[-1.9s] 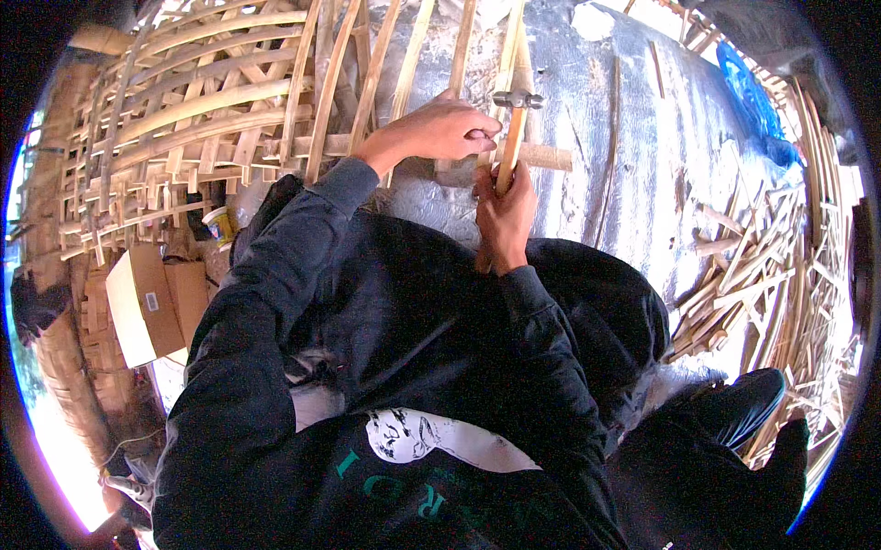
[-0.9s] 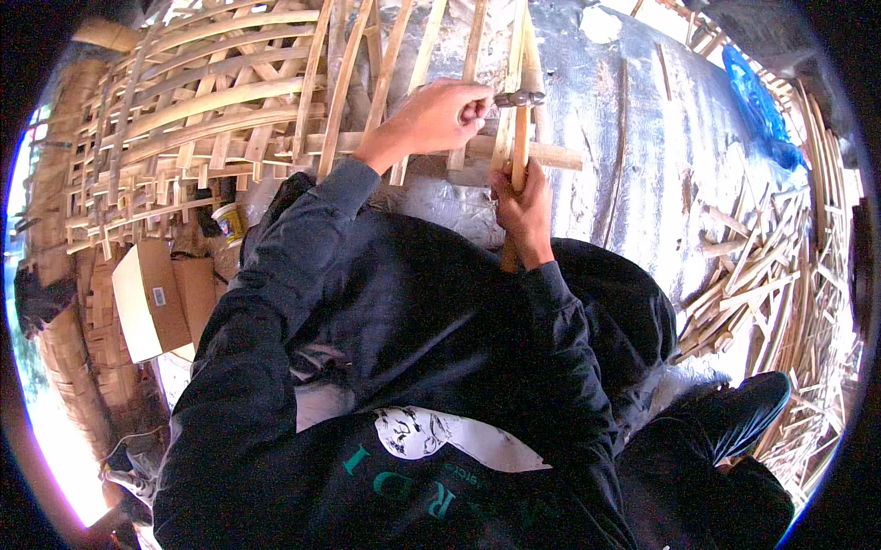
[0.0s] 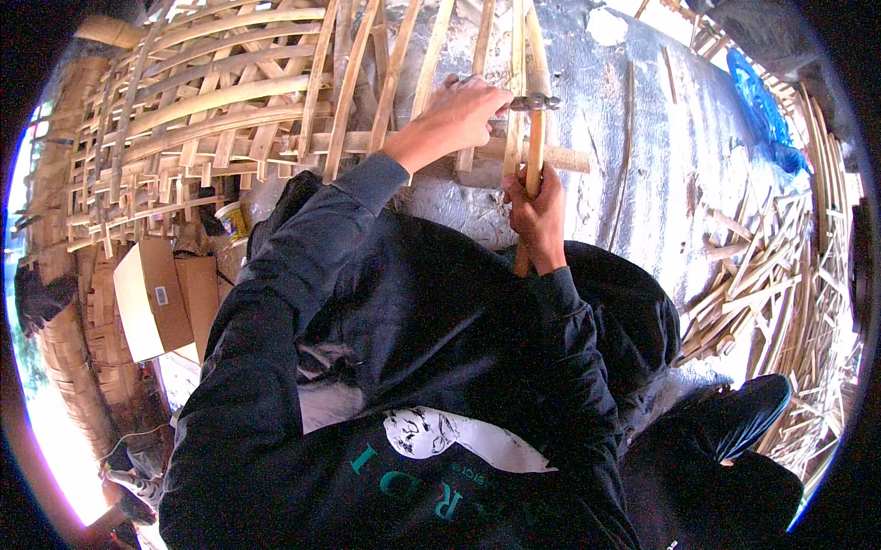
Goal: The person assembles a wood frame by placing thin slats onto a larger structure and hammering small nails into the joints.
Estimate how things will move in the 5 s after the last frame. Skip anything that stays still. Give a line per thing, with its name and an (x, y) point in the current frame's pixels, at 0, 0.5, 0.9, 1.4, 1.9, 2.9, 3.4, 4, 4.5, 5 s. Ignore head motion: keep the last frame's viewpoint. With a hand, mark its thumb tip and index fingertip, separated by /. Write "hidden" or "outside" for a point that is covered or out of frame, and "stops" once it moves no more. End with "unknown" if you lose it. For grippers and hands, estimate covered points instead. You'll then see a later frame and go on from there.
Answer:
wooden-handled hammer: (535, 146) (535, 145) (532, 144) (529, 142) (527, 142) (545, 161) (557, 167) (550, 169) (556, 168) (533, 172)
left hand: (484, 127)/(494, 113) (489, 111)/(498, 89) (503, 123)/(504, 104) (508, 142)/(509, 126) (510, 147)/(497, 127) (512, 144)/(502, 128) (504, 141)/(493, 117) (503, 141)/(493, 116) (507, 141)/(499, 116) (503, 152)/(513, 99)
right hand: (510, 176)/(521, 178) (509, 179)/(520, 178) (506, 178)/(518, 174) (502, 173)/(514, 173) (501, 171)/(512, 169) (531, 183)/(538, 196) (548, 201)/(553, 211) (550, 206)/(558, 211) (547, 206)/(557, 209) (536, 210)/(547, 212)

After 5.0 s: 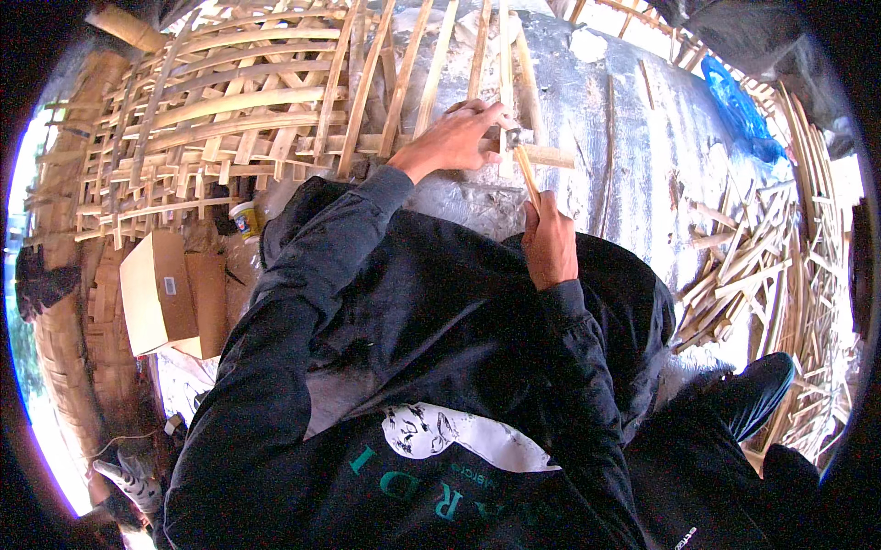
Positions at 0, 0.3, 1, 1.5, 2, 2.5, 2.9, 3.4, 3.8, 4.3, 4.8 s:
wooden-handled hammer: (526, 170) (526, 172) (541, 145) (549, 149) (542, 159) (569, 158) (543, 162) (538, 169) (547, 156) (570, 141) (581, 153)
left hand: (499, 158)/(506, 110) (499, 167)/(497, 118) (512, 169)/(499, 113) (510, 171)/(507, 113) (512, 176)/(508, 115) (507, 148)/(515, 134) (506, 146)/(505, 132) (500, 120)/(517, 102) (502, 126)/(522, 113) (500, 122)/(521, 111) (494, 122)/(515, 113)
right hand: (531, 204)/(540, 206) (532, 202)/(541, 204) (547, 168)/(559, 170) (553, 177)/(564, 177) (553, 182)/(560, 185) (567, 182)/(572, 200) (545, 190)/(554, 202) (543, 199)/(551, 207) (548, 191)/(556, 193) (552, 181)/(562, 181) (547, 188)/(560, 182)

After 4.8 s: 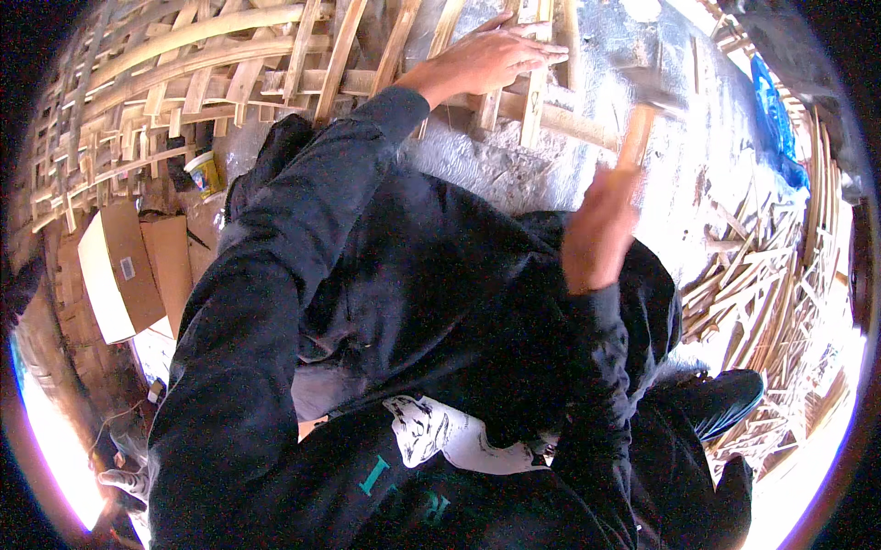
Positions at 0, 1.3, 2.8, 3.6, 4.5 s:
wooden-handled hammer: (635, 142) (563, 140) (564, 111) (553, 109) (567, 109)
left hand: (522, 65)/(549, 60) (526, 56)/(573, 46) (516, 87)/(530, 77) (534, 112)/(531, 97) (530, 107)/(521, 81)
right hand: (586, 172)/(601, 165) (572, 173)/(585, 172) (527, 136)/(552, 149) (516, 134)/(538, 146) (521, 134)/(544, 133)

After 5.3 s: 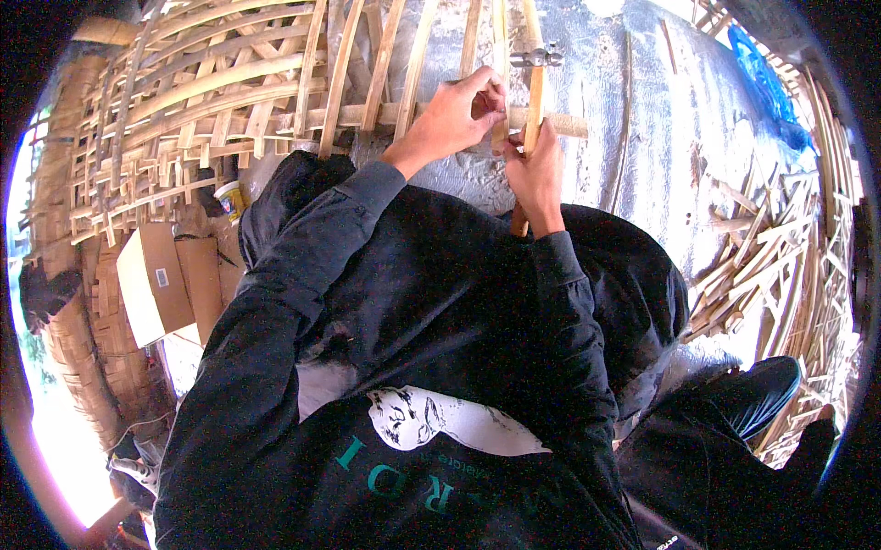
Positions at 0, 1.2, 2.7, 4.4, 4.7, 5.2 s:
wooden-handled hammer: (534, 104) (553, 127) (543, 132) (540, 125) (536, 124) (581, 118)
left hand: (502, 114)/(498, 93) (510, 111)/(499, 84) (507, 131)/(508, 82) (518, 140)/(516, 80) (514, 139)/(511, 77) (517, 141)/(511, 74)
right hand: (504, 146)/(525, 136) (552, 166)/(565, 168) (554, 164)/(568, 164) (554, 166)/(567, 158) (545, 164)/(562, 161) (567, 158)/(581, 164)

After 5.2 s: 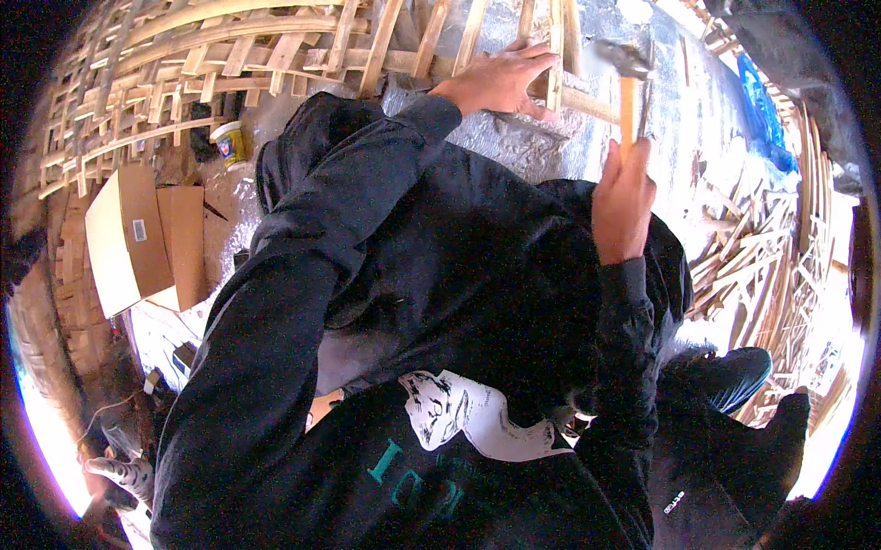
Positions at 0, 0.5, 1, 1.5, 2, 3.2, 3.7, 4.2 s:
wooden-handled hammer: (629, 110) (587, 113) (648, 112) (570, 120) (629, 110) (602, 103) (583, 122) (609, 96)
right hand: (613, 143)/(621, 150) (589, 145)/(599, 147) (624, 136)/(631, 138) (577, 153)/(586, 153) (608, 136)/(617, 139) (589, 145)/(599, 153) (584, 147)/(596, 146) (598, 129)/(606, 140)

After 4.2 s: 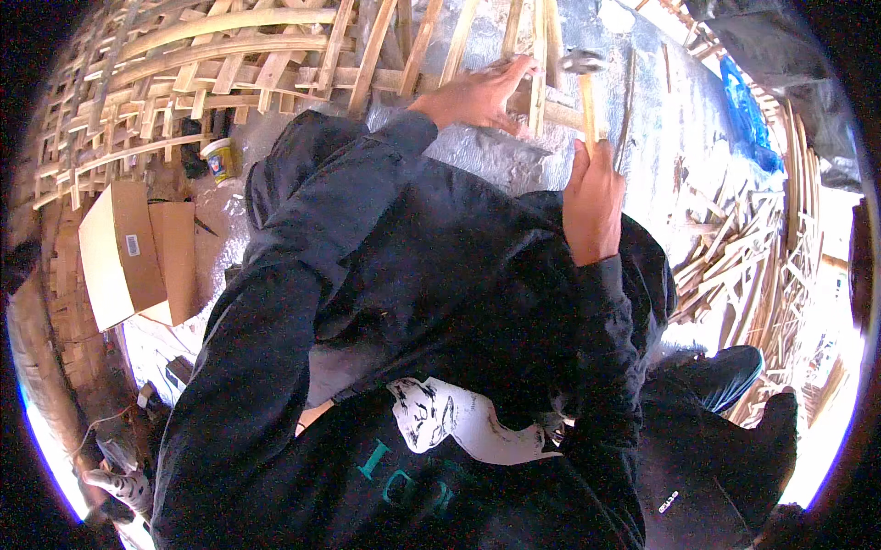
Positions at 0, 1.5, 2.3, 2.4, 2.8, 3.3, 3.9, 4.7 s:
wooden-handled hammer: (589, 110) (560, 141) (556, 131) (579, 142) (616, 146) (646, 148) (709, 212) (625, 155)
bamboo slat frame with crossbar: (458, 40) (458, 40) (458, 40) (458, 40) (472, 26) outside (616, 119) (580, 111)
right hand: (579, 143)/(587, 153) (556, 175)/(568, 172) (553, 160)/(562, 163) (567, 166)/(570, 177) (600, 160)/(596, 177) (631, 159)/(615, 168) (695, 214)/(679, 219) (619, 175)/(604, 191)

